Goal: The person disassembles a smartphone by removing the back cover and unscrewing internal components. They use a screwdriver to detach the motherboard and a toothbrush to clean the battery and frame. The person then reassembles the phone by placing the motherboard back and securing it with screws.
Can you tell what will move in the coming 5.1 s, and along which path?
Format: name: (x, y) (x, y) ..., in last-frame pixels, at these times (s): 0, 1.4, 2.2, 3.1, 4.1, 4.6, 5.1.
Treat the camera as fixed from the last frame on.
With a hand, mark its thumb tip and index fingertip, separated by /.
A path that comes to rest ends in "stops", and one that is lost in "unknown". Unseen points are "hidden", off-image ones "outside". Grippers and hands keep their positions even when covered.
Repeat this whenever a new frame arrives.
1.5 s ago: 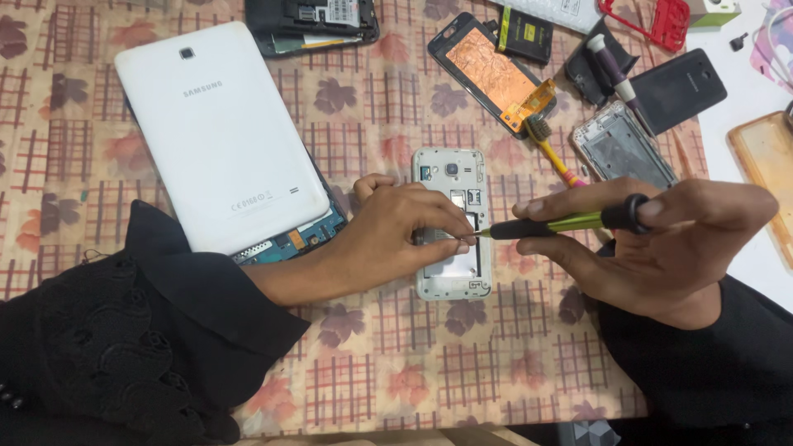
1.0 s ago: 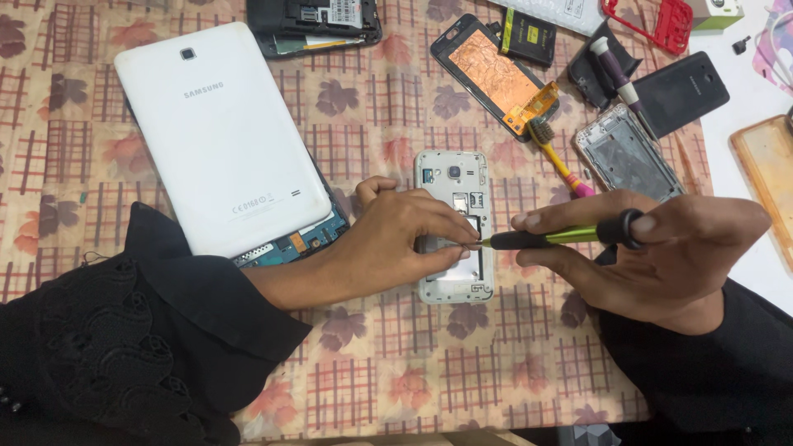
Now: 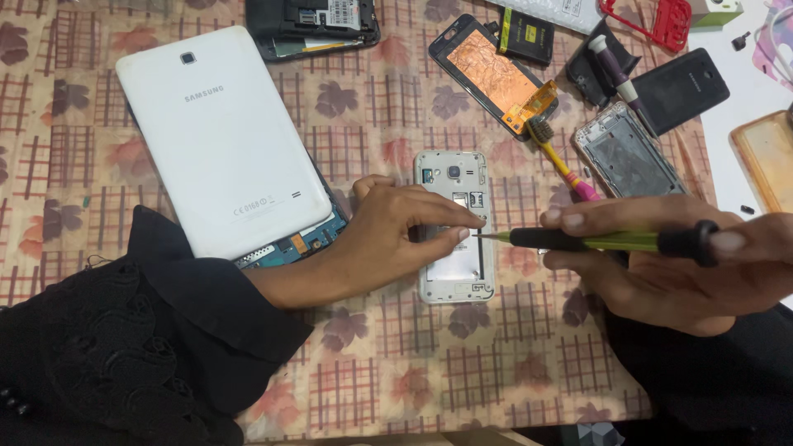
black and yellow-green screwdriver: (601, 240) (582, 246) (584, 236) (548, 161) (517, 154) (514, 146) (518, 166)
left hand: (461, 242)/(475, 230) (463, 257)/(468, 252) (467, 272)/(484, 210) (456, 250)/(446, 166) stops
right hand: (566, 257)/(588, 229) (586, 289)/(569, 265) (562, 232)/(609, 208) (536, 166)/(591, 139) (483, 179)/(570, 119) (490, 178)/(556, 127) (475, 187)/(550, 128)

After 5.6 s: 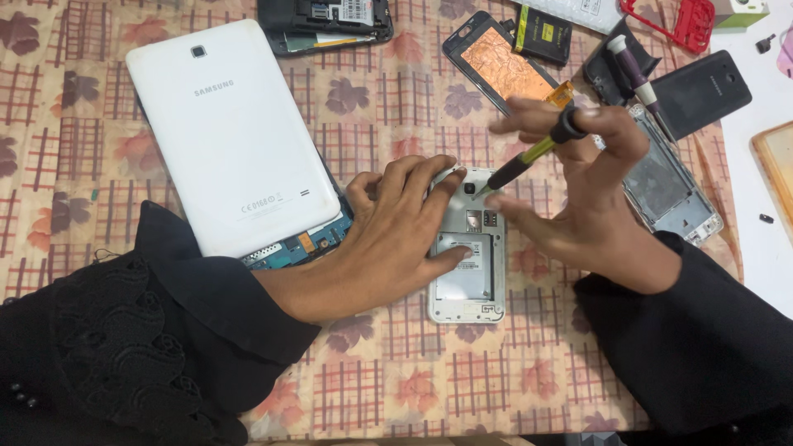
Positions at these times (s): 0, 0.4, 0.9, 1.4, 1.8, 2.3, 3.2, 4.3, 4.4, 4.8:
black and yellow-green screwdriver: (529, 157) (527, 156) (522, 186) (540, 171) (526, 176) (526, 174) (529, 178) (540, 171) (539, 172) (535, 178)
right hand: (494, 196)/(570, 150) (490, 196)/(567, 148) (485, 199)/(555, 158) (499, 198)/(584, 149) (497, 207)/(567, 161) (501, 195)/(558, 157) (508, 207)/(579, 162) (523, 187)/(572, 143) (515, 206)/(581, 160) (504, 197)/(585, 146)

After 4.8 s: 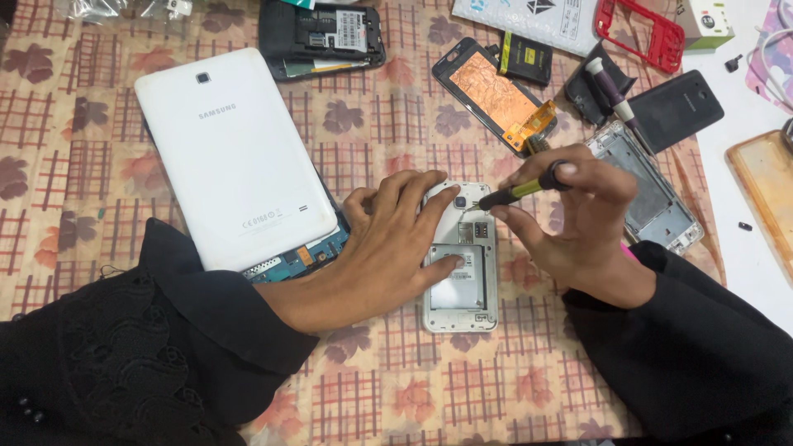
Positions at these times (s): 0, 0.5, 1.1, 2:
right hand: (493, 207)/(564, 159) (503, 195)/(555, 150) (495, 218)/(567, 172) (514, 195)/(558, 148)

